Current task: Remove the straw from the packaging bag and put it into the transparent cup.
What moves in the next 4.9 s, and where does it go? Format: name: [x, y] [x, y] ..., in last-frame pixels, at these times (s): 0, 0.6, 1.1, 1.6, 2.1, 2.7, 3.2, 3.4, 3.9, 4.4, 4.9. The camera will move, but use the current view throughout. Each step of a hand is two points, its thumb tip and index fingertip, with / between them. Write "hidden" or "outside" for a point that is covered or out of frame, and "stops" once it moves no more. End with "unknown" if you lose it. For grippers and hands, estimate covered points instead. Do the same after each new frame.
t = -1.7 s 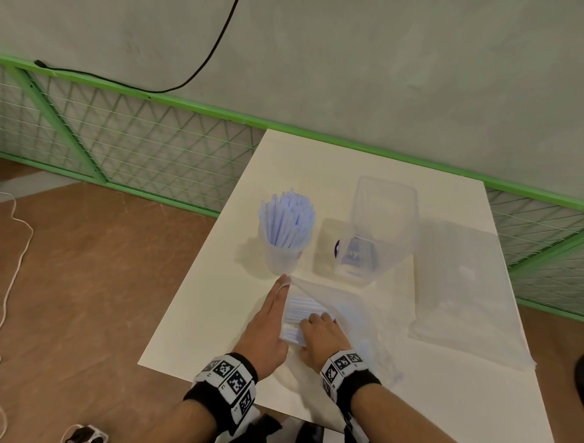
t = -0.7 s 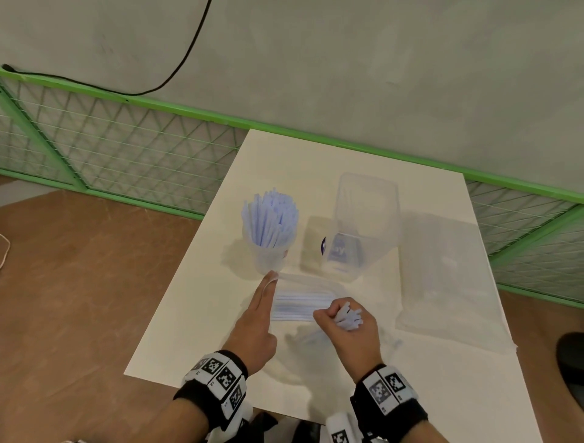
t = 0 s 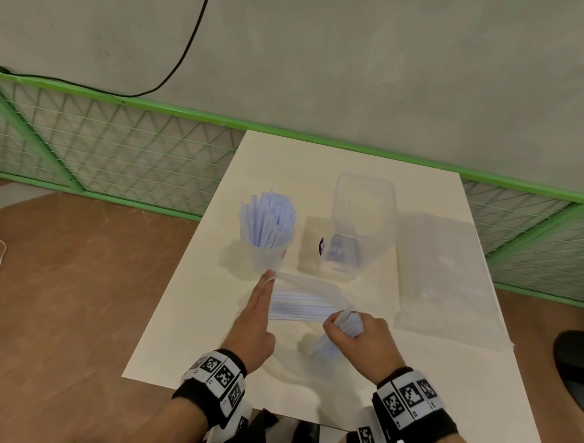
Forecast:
first bunch of blue straws: [338, 333] [299, 215] [273, 204] hidden hidden hidden hidden hidden hidden hidden hidden
clear packaging bag for blue straws: [321, 325] [321, 329] [320, 332] [321, 332] [322, 330] [320, 331] [321, 331] [322, 326] [332, 317] [326, 316] [323, 313]
left hand: [262, 336]/[277, 275] [261, 336]/[274, 275] [258, 338]/[271, 276] [258, 335]/[271, 275] [259, 336]/[271, 275] [260, 334]/[267, 277] [259, 337]/[271, 275] [264, 338]/[275, 274] [277, 337]/[288, 274] [273, 333]/[281, 272] [269, 331]/[277, 271]
right hand: [328, 324]/[342, 338] [298, 198]/[298, 202] [255, 193]/[265, 196] [260, 205]/[287, 150] [255, 232]/[267, 187] [238, 250]/[235, 224] [274, 225]/[259, 214] [289, 304]/[279, 311] [309, 329]/[297, 309] [305, 325]/[300, 317] [296, 324]/[293, 309]

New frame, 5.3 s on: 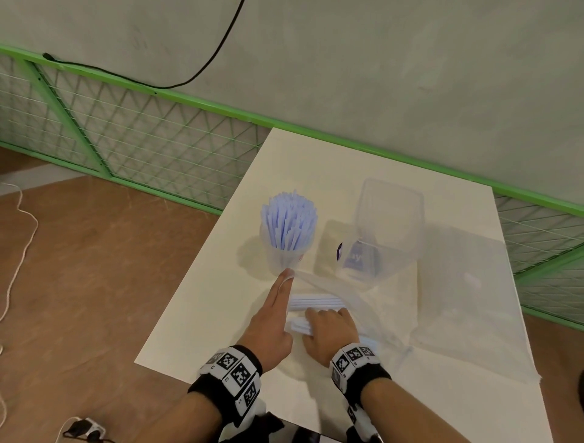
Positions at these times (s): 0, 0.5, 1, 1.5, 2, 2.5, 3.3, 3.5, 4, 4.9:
second bunch of blue straws: [330, 334] [340, 320] [355, 286] [310, 196] hidden hidden hidden hidden hidden hidden
third bunch of blue straws: [317, 302] [317, 302] [317, 302] [317, 302] [317, 302] [317, 302] [317, 302] [314, 310] [317, 325] [378, 315]
clear packaging bag for blue straws: [338, 322] [339, 323] [336, 327] [335, 337] [334, 336] [335, 336] [335, 329] [342, 326] [337, 327] [345, 336]
left hand: [278, 334]/[294, 273] [279, 332]/[295, 272] [276, 334]/[293, 273] [276, 335]/[291, 274] [274, 332]/[289, 271] [274, 332]/[289, 273] [272, 333]/[290, 271] [278, 336]/[300, 273] [276, 331]/[297, 269] [280, 352]/[306, 304]
right hand: [306, 330]/[309, 318] [324, 312]/[328, 317] [345, 273]/[345, 277] [300, 186]/[300, 190] [284, 239]/[301, 160] [283, 233]/[287, 192] [306, 305]/[297, 307] [309, 313]/[297, 286] [299, 324]/[306, 322] [357, 312]/[356, 317]

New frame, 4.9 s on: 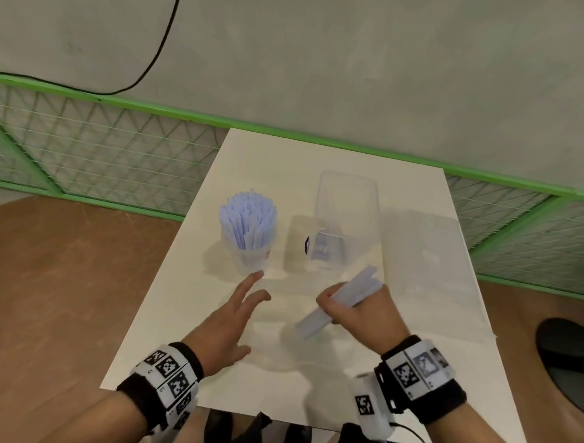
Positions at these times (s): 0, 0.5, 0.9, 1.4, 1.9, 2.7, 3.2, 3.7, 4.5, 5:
third bunch of blue straws: [339, 301] [351, 304] [356, 300] [326, 240] [254, 209] hidden hidden hidden hidden hidden
clear packaging bag for blue straws: [312, 327] [302, 337] [302, 320] stops
left hand: [253, 353]/[273, 301] [232, 393]/[248, 379] [269, 347]/[279, 329] [247, 240]/[248, 197] [241, 216]/[257, 196] [231, 223]/[247, 198] [231, 234]/[245, 211] [218, 250]/[230, 206] [220, 271]/[237, 220] [222, 271]/[239, 219]
right hand: [322, 302]/[321, 307] [336, 302]/[341, 308] [340, 300]/[344, 310] [307, 241]/[309, 244] [241, 212]/[257, 217] [251, 229]/[247, 198] [256, 244]/[259, 201] [257, 264]/[251, 213] [247, 221]/[251, 229] [250, 230]/[254, 234]

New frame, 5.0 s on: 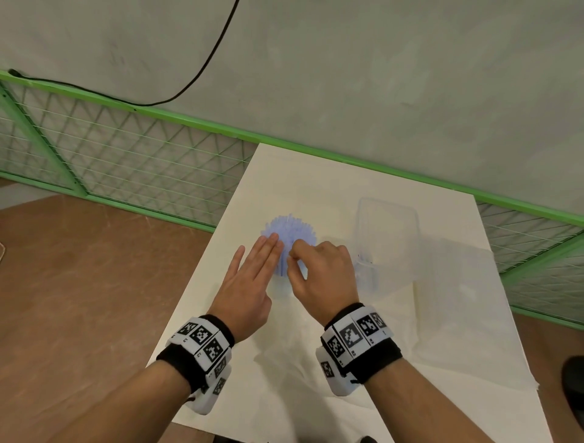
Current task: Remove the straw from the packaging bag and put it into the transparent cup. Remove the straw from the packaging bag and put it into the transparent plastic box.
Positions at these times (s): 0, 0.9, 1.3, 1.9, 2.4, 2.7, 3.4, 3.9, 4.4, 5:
left hand: [258, 297]/[279, 244] [236, 284]/[266, 234] unknown
right hand: [293, 258]/[296, 263] [301, 242]/[291, 228] unknown

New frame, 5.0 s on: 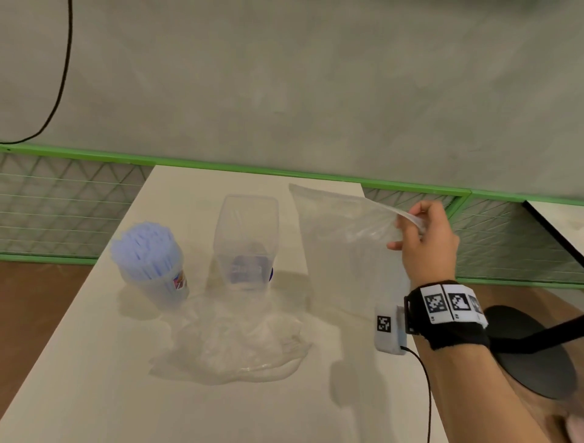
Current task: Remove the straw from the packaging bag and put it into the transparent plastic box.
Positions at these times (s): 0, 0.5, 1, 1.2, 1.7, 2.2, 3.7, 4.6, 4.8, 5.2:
bag of clear wrapped straws: hidden hidden hidden [212, 285] [213, 292] [229, 284] [229, 284] [232, 313] [234, 312] [229, 315]

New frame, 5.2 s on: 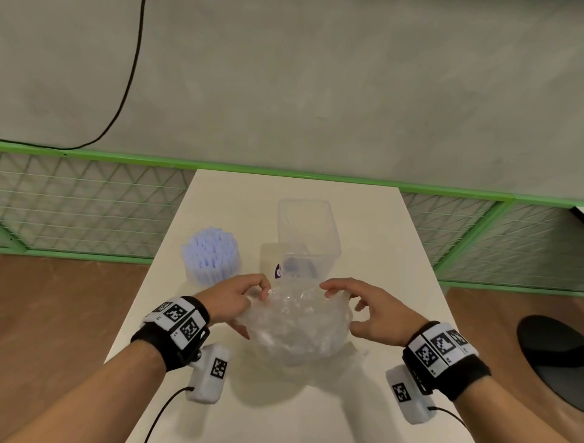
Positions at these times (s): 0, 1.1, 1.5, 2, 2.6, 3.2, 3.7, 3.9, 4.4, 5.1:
bag of clear wrapped straws: [298, 322] [309, 338] [307, 327] [305, 318] [304, 316] [303, 327] [298, 296] [295, 296] [292, 306] [280, 297]
left hand: [241, 307]/[265, 303] [272, 313]/[276, 306] [283, 333]/[277, 307] [264, 323]/[275, 325] [275, 340]/[265, 295] [290, 381]/[275, 293] [291, 342]/[265, 287] [283, 340]/[262, 290] [284, 351]/[267, 304] [277, 340]/[254, 309]
right hand: [353, 327]/[323, 290] [333, 329]/[348, 306] [334, 317]/[338, 316] [330, 327]/[327, 341] [320, 353]/[335, 286] [312, 387]/[321, 298] [293, 339]/[316, 299] [285, 337]/[310, 301] [280, 350]/[306, 306] [309, 320]/[315, 288]

